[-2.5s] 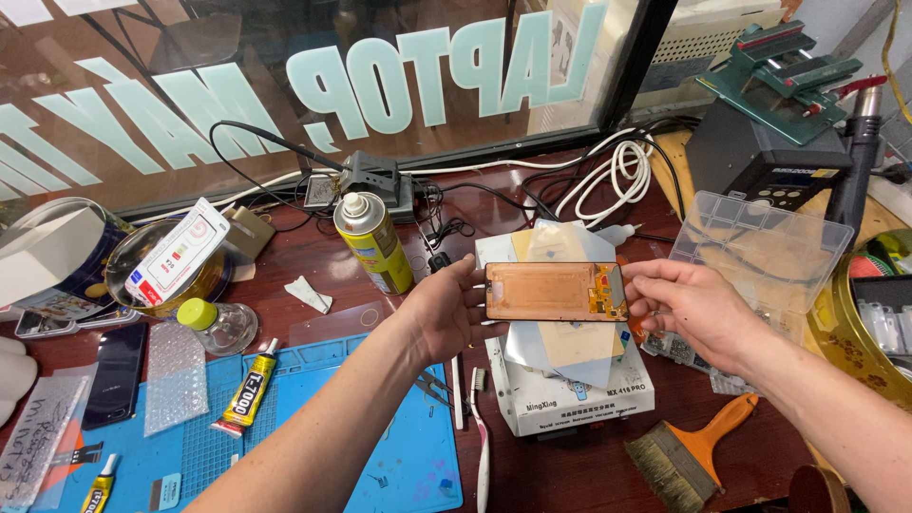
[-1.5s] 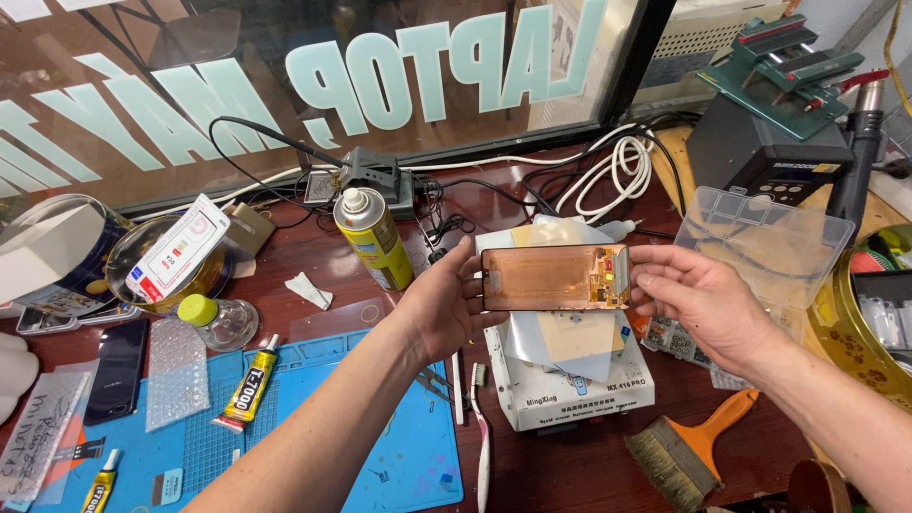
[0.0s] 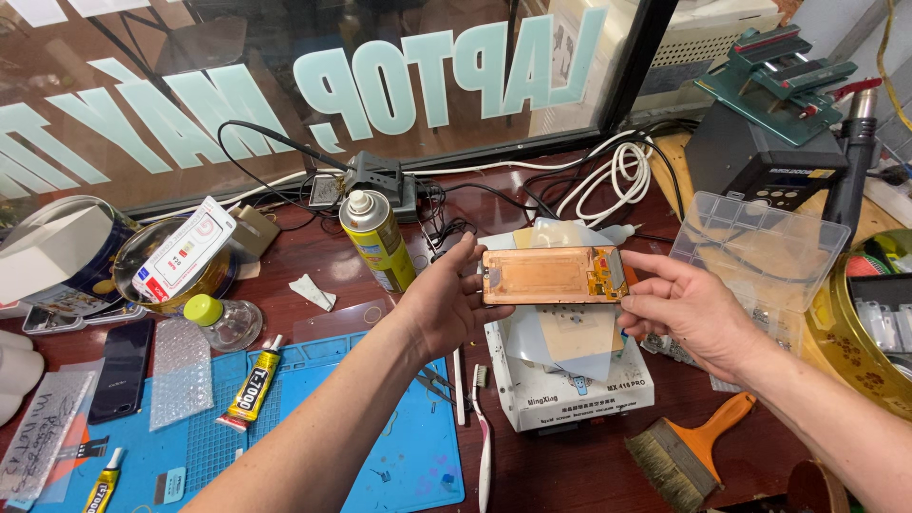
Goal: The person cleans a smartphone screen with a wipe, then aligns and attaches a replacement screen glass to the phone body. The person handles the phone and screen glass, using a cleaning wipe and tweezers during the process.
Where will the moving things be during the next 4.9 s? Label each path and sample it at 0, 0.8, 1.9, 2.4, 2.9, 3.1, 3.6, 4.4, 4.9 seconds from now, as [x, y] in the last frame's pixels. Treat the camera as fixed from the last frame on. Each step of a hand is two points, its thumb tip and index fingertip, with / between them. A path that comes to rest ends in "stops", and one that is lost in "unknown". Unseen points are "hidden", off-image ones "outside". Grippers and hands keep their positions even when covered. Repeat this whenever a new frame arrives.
copper-backed phone screen panel: [553, 275] [541, 264] [538, 272] [538, 272] [537, 273] [537, 273] [540, 273] [545, 246] [546, 243]
left hand: [467, 235]/[491, 249] [466, 238]/[487, 233] [449, 223]/[479, 228] [451, 222]/[481, 223] [453, 225]/[480, 224] [468, 235]/[492, 232] [470, 241]/[491, 240] [453, 219]/[502, 209] [442, 197]/[535, 193]
right hand: [630, 304]/[619, 260] [616, 301]/[618, 249] [609, 312]/[613, 249] [607, 313]/[610, 254] [607, 313]/[613, 254] [605, 313]/[607, 251] [622, 276]/[613, 251] [629, 275]/[610, 264] [604, 304]/[579, 282]

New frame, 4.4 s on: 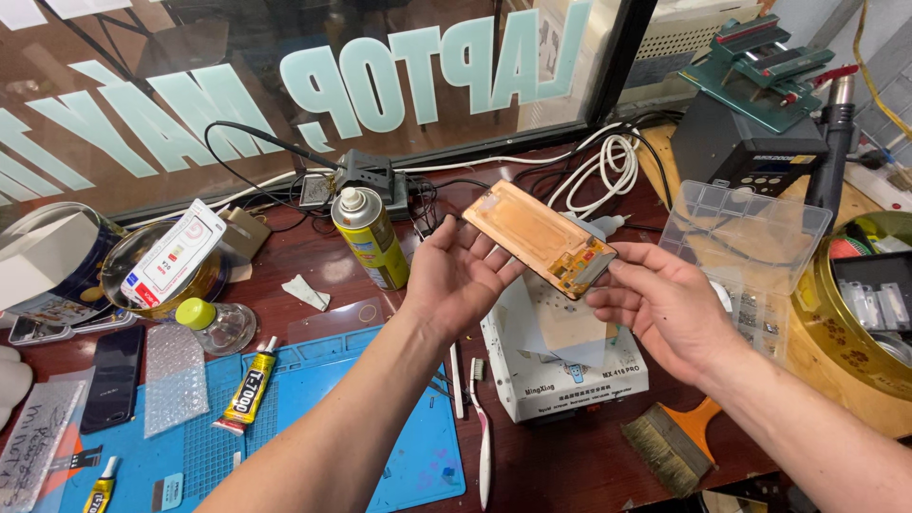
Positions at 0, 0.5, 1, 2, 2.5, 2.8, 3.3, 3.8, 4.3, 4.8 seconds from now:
copper-backed phone screen panel: [539, 238] [540, 235] [534, 238] [531, 242] [524, 243] [524, 249] [522, 247] [519, 247] [510, 239] [511, 240]
left hand: [447, 213]/[495, 203] [435, 192]/[527, 186] [437, 193]/[524, 190] [442, 191]/[521, 188] [450, 194]/[515, 194] [454, 196]/[517, 194] [476, 201]/[526, 201] [469, 201]/[523, 201] [452, 197]/[504, 186] [456, 201]/[510, 196]
right hand: [622, 264]/[603, 254] [599, 293]/[573, 273] [581, 301]/[561, 280] [564, 293]/[550, 291] [524, 314]/[570, 229] [521, 320]/[561, 228] [518, 316]/[557, 224] [514, 320]/[553, 231] [535, 301]/[567, 243] [522, 306]/[548, 251]

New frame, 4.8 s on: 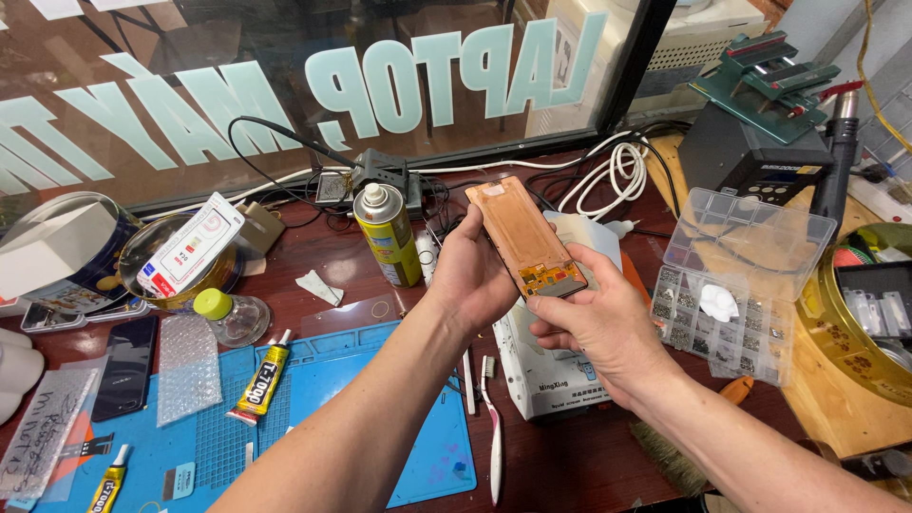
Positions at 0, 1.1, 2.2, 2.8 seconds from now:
copper-backed phone screen panel: [524, 239] [522, 238] [521, 238] [554, 225]
left hand: [471, 201]/[524, 196] [468, 204]/[518, 196] [467, 201]/[523, 198] [554, 226]/[556, 212]
right hand: [536, 304]/[561, 251] [546, 292]/[574, 244] [532, 301]/[559, 245] [618, 231]/[604, 220]

